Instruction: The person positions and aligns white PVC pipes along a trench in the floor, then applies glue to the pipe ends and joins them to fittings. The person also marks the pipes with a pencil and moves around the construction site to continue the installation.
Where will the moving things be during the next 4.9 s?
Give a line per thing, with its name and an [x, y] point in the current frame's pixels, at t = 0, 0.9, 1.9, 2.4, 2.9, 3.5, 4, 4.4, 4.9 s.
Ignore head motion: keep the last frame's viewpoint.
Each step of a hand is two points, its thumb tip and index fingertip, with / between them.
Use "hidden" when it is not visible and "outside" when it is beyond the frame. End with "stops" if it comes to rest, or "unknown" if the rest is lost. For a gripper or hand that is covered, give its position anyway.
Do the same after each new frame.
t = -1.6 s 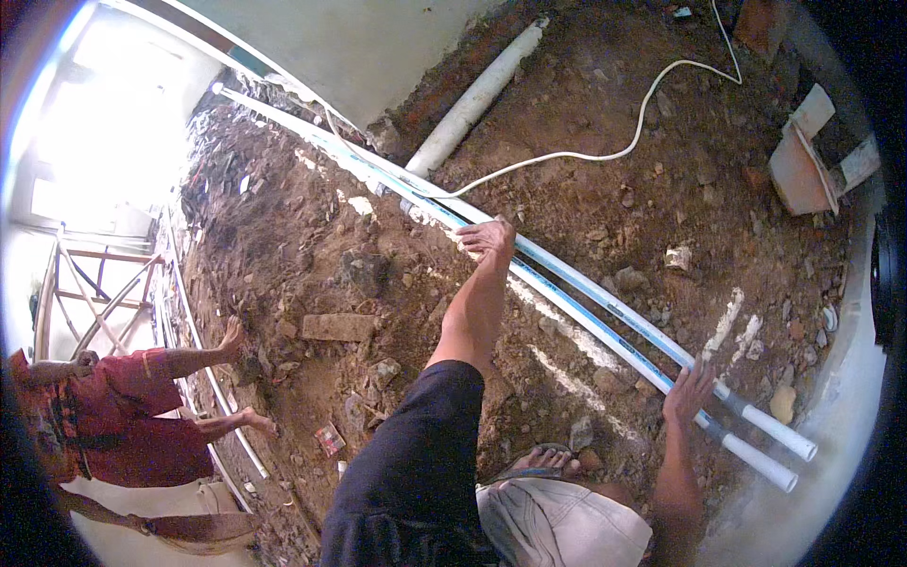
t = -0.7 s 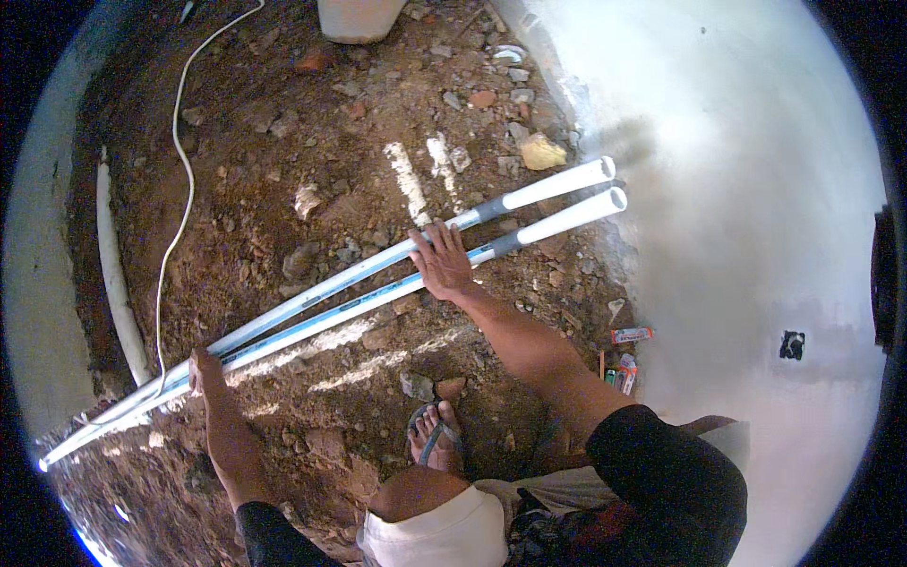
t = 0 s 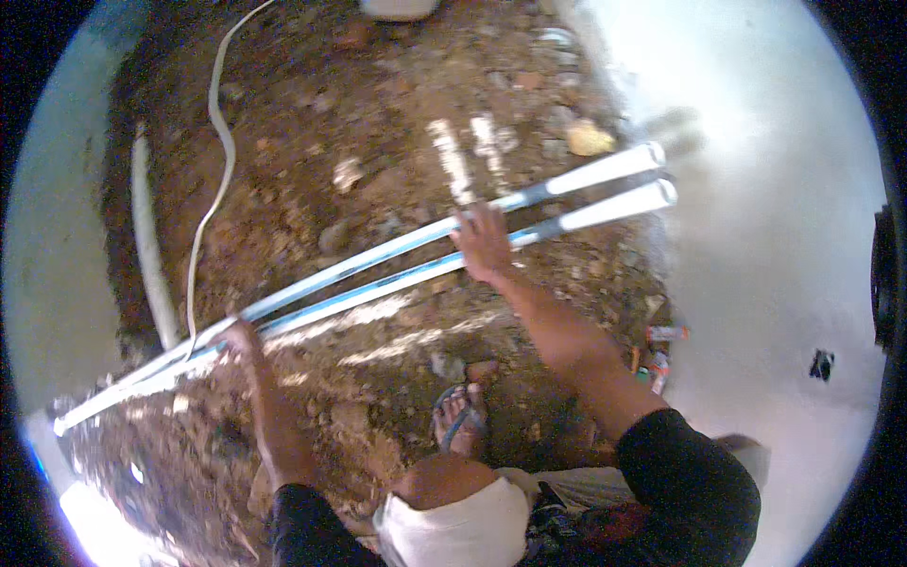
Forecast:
white PVC pipe with blue stripe and grey elbow: [333, 274] [300, 295] [338, 273] [316, 283] [304, 289] stops
white PVC pipe with blue stripe and grey elbow: [347, 301] [311, 313] [354, 296] [325, 304] [315, 308] [318, 306] stops
left hand: [255, 305]/[228, 311] [278, 335]/[250, 308] [269, 333]/[244, 309] [273, 332]/[249, 303] [278, 330]/[253, 300] [282, 331]/[255, 301] stops
right hand: [460, 236]/[463, 216] [470, 231]/[466, 206] [457, 238]/[462, 208] [469, 234]/[467, 207] stops

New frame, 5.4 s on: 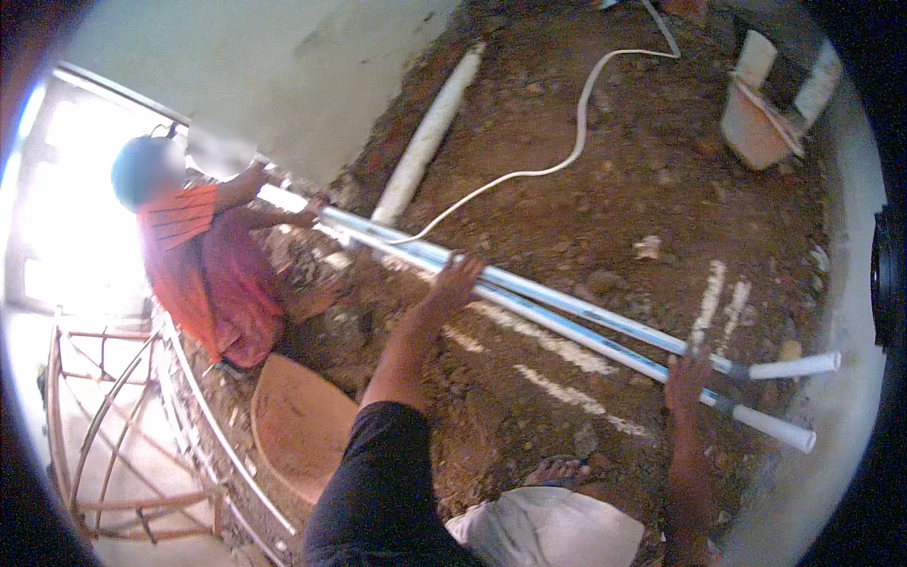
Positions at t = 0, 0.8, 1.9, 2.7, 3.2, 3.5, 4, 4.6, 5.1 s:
white PVC pipe with blue stripe and grey elbow: [546, 295] [545, 301] [534, 295] [545, 294] [541, 298] [543, 294] [524, 294] [535, 293] [551, 301]
white PVC pipe with blue stripe and grey elbow: [541, 316] [543, 325] [529, 316] [539, 317] [534, 318] [537, 316] [519, 317] [529, 316] [548, 327]
left hand: [481, 294]/[485, 260] [461, 300]/[462, 260] [446, 287]/[463, 263] [468, 297]/[472, 259] [461, 294]/[467, 258] [465, 294]/[470, 257] [442, 294]/[453, 261] [455, 291]/[461, 257] [458, 298]/[469, 259]
right hand: [674, 362]/[692, 344] [662, 360]/[683, 341] [664, 355]/[682, 335] [672, 357]/[689, 337] [668, 357]/[683, 337] [670, 357]/[687, 337] [658, 352]/[674, 331] [662, 355]/[680, 335] [665, 362]/[685, 344]

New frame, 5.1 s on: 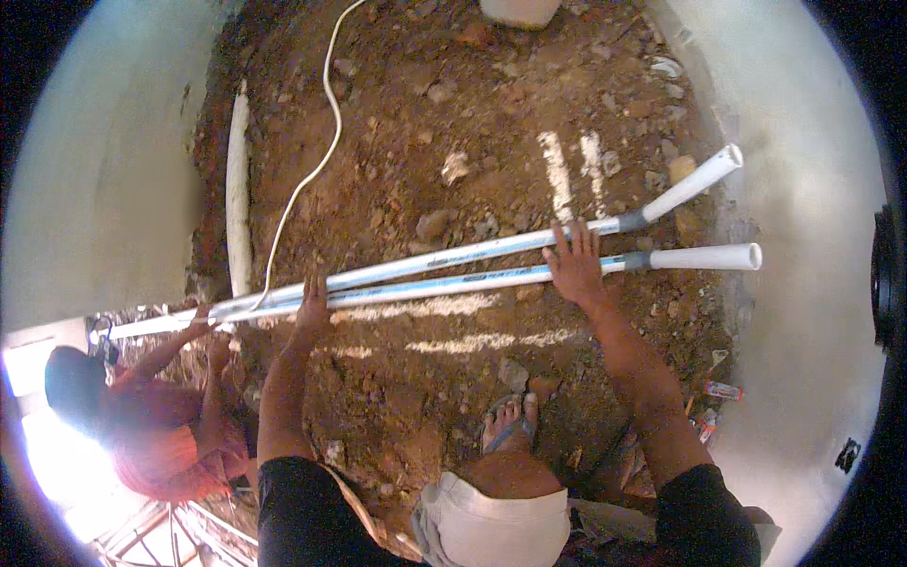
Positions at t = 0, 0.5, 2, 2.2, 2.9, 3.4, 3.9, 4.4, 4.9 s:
white PVC pipe with blue stripe and grey elbow: [404, 266] [395, 268] [383, 273] [387, 270] [395, 267] [382, 271] [388, 269] stops
white PVC pipe with blue stripe and grey elbow: [417, 291] [408, 293] [394, 297] [397, 293] [408, 292] [392, 294] stops

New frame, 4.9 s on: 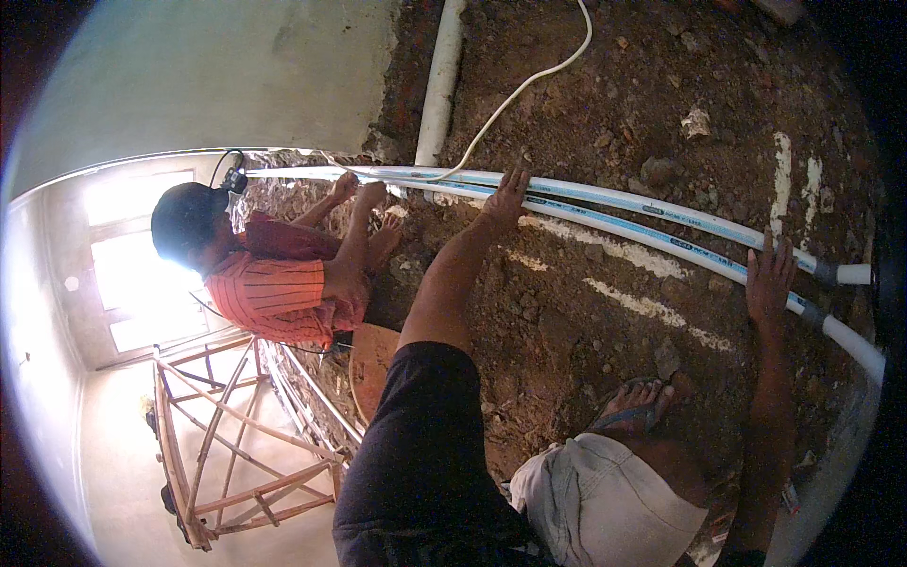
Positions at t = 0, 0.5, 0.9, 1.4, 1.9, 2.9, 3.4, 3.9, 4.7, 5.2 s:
left hand: [529, 214]/[527, 171] [528, 210]/[529, 172] [526, 213]/[527, 172] [527, 211]/[526, 171] [527, 212]/[526, 171] [530, 213]/[528, 170] [525, 214]/[527, 175] [527, 213]/[525, 172] [512, 208]/[516, 169] [508, 208]/[512, 170]

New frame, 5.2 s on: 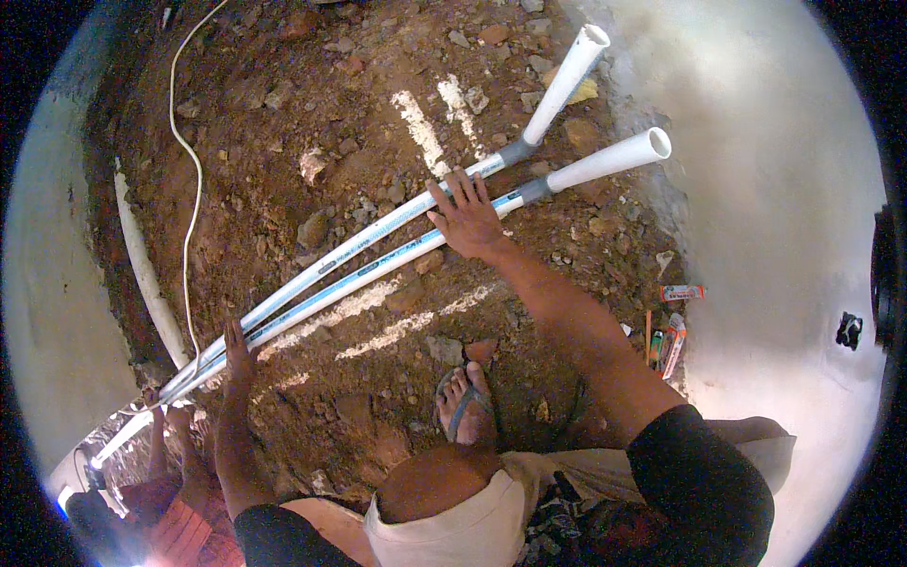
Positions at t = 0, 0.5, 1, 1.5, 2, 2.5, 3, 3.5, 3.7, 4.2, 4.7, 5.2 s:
left hand: [258, 349]/[235, 318] [258, 347]/[236, 318] [257, 349]/[235, 319] [259, 349]/[236, 320] [261, 347]/[236, 318] [266, 345]/[230, 317] [402, 225]/[392, 205] [403, 228]/[401, 203] [401, 229]/[399, 204] [397, 226]/[399, 204] stops
right hand: [434, 215]/[434, 181] [436, 216]/[438, 185] [434, 214]/[437, 185] [433, 215]/[437, 183] [436, 213]/[439, 182] [434, 213]/[435, 182] [433, 214]/[435, 183] [435, 213]/[437, 183] [434, 215]/[436, 185] [430, 217]/[434, 186] [428, 217]/[433, 178] [522, 243]/[492, 244]

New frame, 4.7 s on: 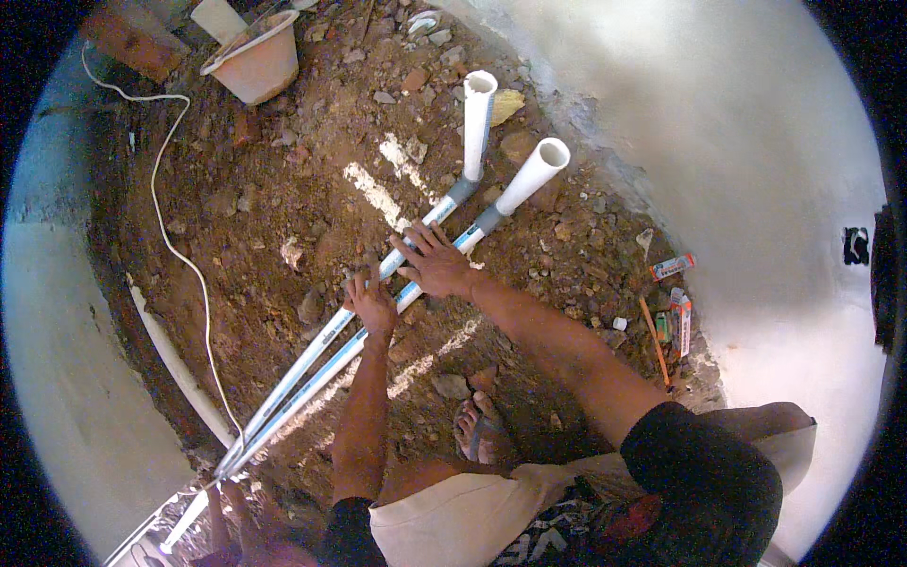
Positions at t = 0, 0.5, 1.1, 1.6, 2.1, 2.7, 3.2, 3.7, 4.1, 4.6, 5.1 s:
white PVC pipe with blue stripe and grey elbow: [315, 350] [315, 348] [318, 345] [316, 348] [312, 351] [315, 350] [316, 347] [318, 347] [324, 337] [287, 382] [288, 380]
white PVC pipe with blue stripe and grey elbow: [336, 364] [337, 360] [340, 358] [338, 361] [336, 362] [339, 362] [340, 360] [340, 359] [345, 353] [304, 394] [305, 391]
left hand: [378, 290]/[372, 264] [376, 289]/[370, 266] [378, 290]/[372, 260] [376, 284]/[370, 261] [382, 287]/[373, 265] [386, 286]/[376, 262] [384, 287]/[375, 259] [381, 287]/[374, 264] [384, 279]/[374, 261] [399, 280]/[389, 259] [396, 278]/[383, 256]
right hand: [401, 272]/[395, 236] [491, 271]/[467, 279] [481, 289]/[481, 287] [486, 311]/[489, 299] [509, 287]/[511, 282] [568, 72]/[569, 48] [490, 94]/[479, 78] [600, 4]/outside [694, 287]/[685, 272] [628, 357]/[615, 336] [629, 341]/[622, 324]

